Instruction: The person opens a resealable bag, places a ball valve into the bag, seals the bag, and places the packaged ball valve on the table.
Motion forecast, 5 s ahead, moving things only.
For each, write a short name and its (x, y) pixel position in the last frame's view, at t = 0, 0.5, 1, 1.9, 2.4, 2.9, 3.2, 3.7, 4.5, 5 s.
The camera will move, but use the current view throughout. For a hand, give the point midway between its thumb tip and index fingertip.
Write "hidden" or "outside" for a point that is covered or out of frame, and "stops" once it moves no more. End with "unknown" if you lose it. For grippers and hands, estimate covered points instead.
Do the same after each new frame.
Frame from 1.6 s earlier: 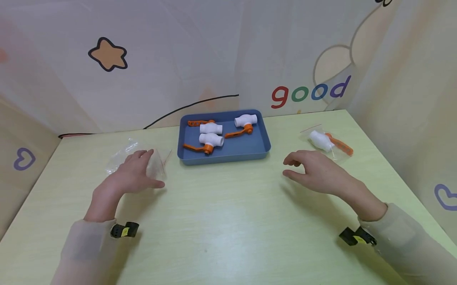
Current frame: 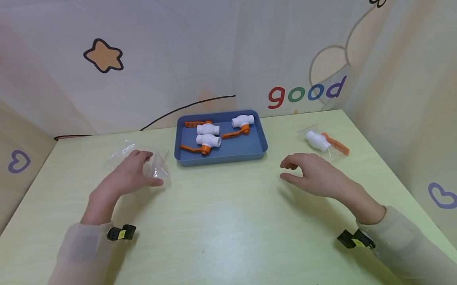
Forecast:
clear resealable plastic bag: (149, 167) (161, 172) (184, 180) (222, 190) (229, 190) (231, 187) (230, 186) stops
left hand: (165, 166) (176, 169) (198, 175) (229, 187) (235, 187) (229, 185) stops
right hand: (281, 171) (277, 172) (265, 178) (240, 188) (241, 186) (245, 181) (246, 175) (244, 179) (238, 182) (240, 180)

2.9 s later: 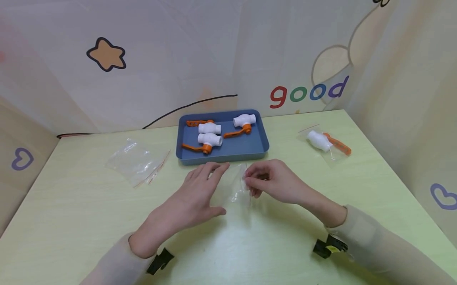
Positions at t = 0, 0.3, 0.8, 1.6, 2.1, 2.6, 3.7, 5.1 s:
right hand: (246, 180) (247, 174) (245, 178) (239, 181) (241, 179) (242, 179) (245, 177) (254, 129)

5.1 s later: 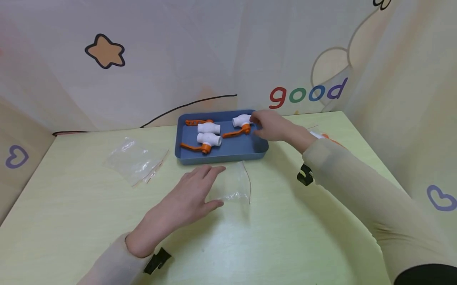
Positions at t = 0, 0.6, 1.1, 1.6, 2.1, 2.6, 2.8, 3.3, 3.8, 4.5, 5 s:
clear resealable plastic bag: (230, 184) (230, 185) (230, 185) (229, 186) (229, 186) (230, 186) (230, 186) (230, 186) (228, 182) (219, 174) (215, 170)
white ball valve with orange handle: (243, 123) (243, 124) (241, 127) (241, 129) (240, 129) (240, 127) (240, 125) (241, 122) (246, 120) (262, 128) (265, 138)
left hand: (227, 183) (227, 184) (227, 184) (227, 184) (226, 185) (227, 185) (227, 185) (227, 185) (225, 182) (217, 173) (213, 170)
right hand: (253, 130) (246, 127) (246, 131) (246, 130) (246, 129) (249, 126) (249, 124) (249, 120) (254, 118) (271, 124) (274, 133)

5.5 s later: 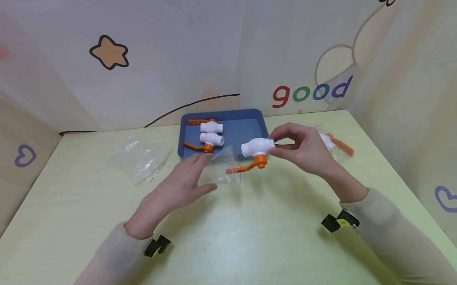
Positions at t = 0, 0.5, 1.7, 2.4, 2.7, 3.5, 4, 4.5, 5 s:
white ball valve with orange handle: (258, 150) (251, 153) (241, 159) (241, 159) (240, 157) (236, 161) stops
left hand: (219, 168) (222, 167) (230, 167) (229, 166) (230, 166) (236, 165) stops
right hand: (269, 145) (264, 150) (255, 155) (255, 154) (254, 154) (249, 157) (244, 158) (241, 157) (246, 155)

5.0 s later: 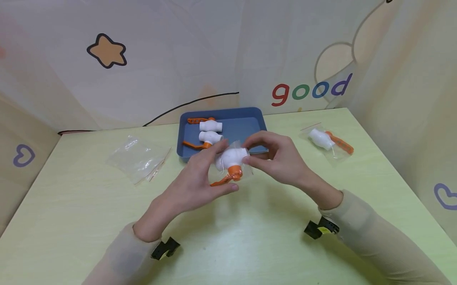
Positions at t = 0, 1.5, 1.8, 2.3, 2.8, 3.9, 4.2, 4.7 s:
clear resealable plastic bag: (229, 165) (227, 163) (225, 163) (228, 164) (236, 164) stops
white ball valve with orange handle: (232, 162) (225, 159) (222, 157) (227, 159) (233, 167) stops
left hand: (235, 163) (233, 161) (230, 156) (234, 156) (224, 148) (224, 150) (224, 152) (225, 155)
right hand: (245, 154) (247, 148) (244, 158) (242, 157) (245, 148) (256, 145) (258, 149) (257, 152)

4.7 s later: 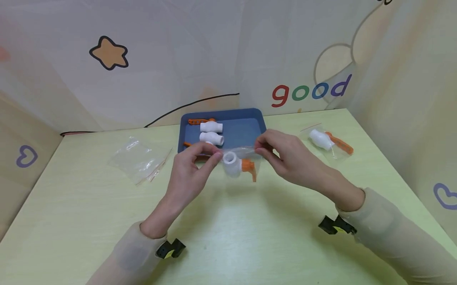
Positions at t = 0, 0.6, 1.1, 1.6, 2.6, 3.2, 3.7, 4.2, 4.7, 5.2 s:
clear resealable plastic bag: (239, 163) (246, 171) (241, 177) (244, 177) (242, 179) (240, 179) (244, 178) (243, 179) (246, 178) (242, 177)
white ball valve with orange handle: (235, 165) (241, 175) (236, 179) (241, 179) (238, 181) (237, 180) (240, 179) (239, 180) (242, 181) (237, 179)
left hand: (225, 155) (233, 164) (233, 165) (235, 167) (237, 168) (238, 168) (240, 168) (236, 169) (238, 171) (235, 166)
right hand: (257, 152) (257, 158) (250, 165) (252, 167) (253, 167) (250, 166) (248, 167) (248, 167) (248, 170) (253, 164)

